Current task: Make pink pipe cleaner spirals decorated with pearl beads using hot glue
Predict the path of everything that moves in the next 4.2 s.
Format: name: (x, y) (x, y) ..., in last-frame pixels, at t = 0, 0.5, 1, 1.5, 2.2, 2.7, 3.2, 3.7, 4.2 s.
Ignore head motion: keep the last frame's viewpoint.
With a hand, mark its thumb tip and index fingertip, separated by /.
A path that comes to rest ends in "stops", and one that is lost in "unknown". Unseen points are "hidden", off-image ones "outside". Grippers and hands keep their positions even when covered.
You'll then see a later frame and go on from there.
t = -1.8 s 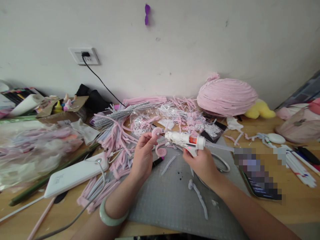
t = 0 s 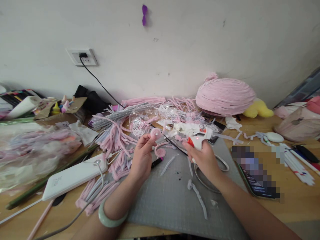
pink pipe cleaner spiral with pearl: (155, 134) (164, 139) (172, 144) (174, 147) stops
left hand: (156, 136)/(154, 138) (163, 141)/(162, 142) (171, 147)/(170, 148) (175, 149)/(175, 147) (175, 150)/(175, 151) stops
right hand: (185, 142)/(188, 143) (192, 138)/(197, 148) (180, 148)/(179, 149) (181, 147)/(183, 153) stops

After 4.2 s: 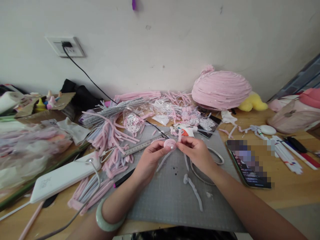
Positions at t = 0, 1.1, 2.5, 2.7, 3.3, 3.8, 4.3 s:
left hand: (171, 146)/(171, 147) (170, 145)/(171, 147) (169, 144)/(171, 146) (170, 145)/(170, 147) (169, 145)/(170, 148) (171, 147)/(169, 151) (166, 142)/(168, 146)

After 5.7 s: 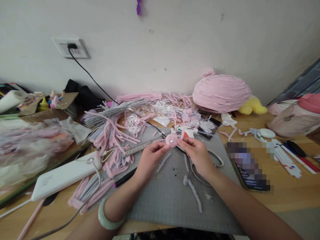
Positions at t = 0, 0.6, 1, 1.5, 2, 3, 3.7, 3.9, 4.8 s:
pink pipe cleaner spiral with pearl: (171, 141) (173, 171) (173, 170) (173, 170) (172, 170) (169, 170) (172, 158) (175, 155) (183, 145)
left hand: (171, 146)/(171, 148) (136, 125)/(136, 126) (148, 131)/(149, 131) (173, 171)/(174, 168) (172, 170)/(172, 171) (139, 132)/(138, 139) (141, 128)/(144, 129) (157, 145)/(159, 143) (160, 142)/(162, 143)
right hand: (177, 140)/(177, 146) (175, 165)/(183, 170) (176, 160)/(178, 165) (178, 168)/(180, 171) (176, 171)/(174, 172) (177, 162)/(173, 164) (192, 113)/(190, 123) (205, 110)/(206, 124) (190, 146)/(190, 146)

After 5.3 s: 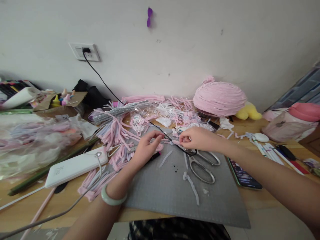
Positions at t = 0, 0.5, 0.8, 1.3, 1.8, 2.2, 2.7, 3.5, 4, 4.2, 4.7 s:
pink pipe cleaner spiral with pearl: (177, 141) (173, 164) (172, 163) (171, 166) (171, 166) (171, 165) (170, 165) (173, 166) stops
pink pipe cleaner spiral with pearl: (159, 147) (159, 147) (159, 147) (159, 147) (159, 147) (159, 147) (159, 147) (158, 147) (163, 133) (169, 145) (170, 142)
knotted grey pipe cleaner: (193, 187) (193, 187) (193, 187) (193, 187) (193, 187) (193, 187) (193, 187) (197, 183) (203, 186) stops
left hand: (162, 136)/(164, 137) (167, 151)/(170, 155) (164, 169)/(169, 166) (165, 176)/(169, 167) (164, 177)/(168, 170) (164, 178)/(168, 171) (163, 175)/(168, 169) (154, 143)/(155, 146) (158, 132)/(157, 134) (165, 143)/(165, 143) (168, 140)/(169, 144)
right hand: (181, 144)/(183, 146) (177, 159)/(178, 162) (176, 160)/(177, 163) (176, 163)/(176, 165) (175, 164)/(177, 167) (177, 160)/(176, 163) (176, 174)/(178, 174) (199, 178)/(196, 181) (178, 136)/(169, 150) (169, 142)/(167, 145) (172, 144)/(171, 143)

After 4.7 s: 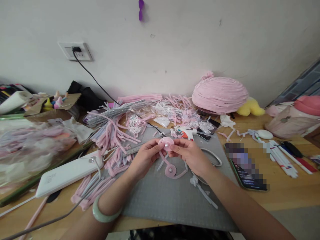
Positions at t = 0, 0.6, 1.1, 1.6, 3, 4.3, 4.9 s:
white hot glue gun: (188, 134) (188, 134) (188, 133) (184, 131) (192, 128) (179, 138) (180, 136)
pink pipe cleaner spiral with pearl: (166, 145) (164, 145) (159, 140) (163, 148) (161, 140) (151, 130) (151, 130)
left hand: (164, 143)/(165, 146) (165, 146)/(167, 145) (159, 141)/(158, 142) (167, 148)/(167, 150) (163, 143)/(152, 138) (151, 134)/(145, 133) (150, 134)/(146, 133)
right hand: (168, 147)/(167, 145) (171, 141)/(171, 147) (184, 137)/(193, 144) (170, 143)/(172, 143) (179, 137)/(180, 140) (173, 148)/(178, 155) (174, 147)/(181, 156)

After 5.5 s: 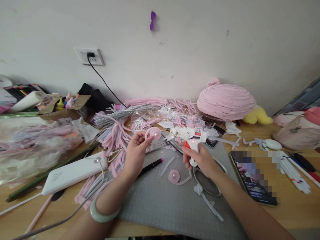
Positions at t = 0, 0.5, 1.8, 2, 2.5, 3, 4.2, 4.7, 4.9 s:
pink pipe cleaner spiral with pearl: (154, 134) (163, 140) (174, 152) (174, 153) (174, 153) (173, 152) (175, 151) (175, 149) (177, 148)
left hand: (154, 137)/(148, 136) (162, 143)/(157, 143) (168, 150)/(167, 152) (170, 151)/(168, 154) (171, 151)/(169, 154) (171, 151)/(167, 155) (171, 152)/(168, 156) (168, 150)/(170, 152) (168, 150)/(169, 155)
right hand: (182, 147)/(180, 152) (190, 142)/(196, 153) (173, 155)/(171, 155) (173, 156)/(171, 158) (172, 155)/(173, 159) (172, 155)/(173, 158) (174, 155)/(171, 155) (176, 151)/(174, 152) (178, 149)/(177, 153)

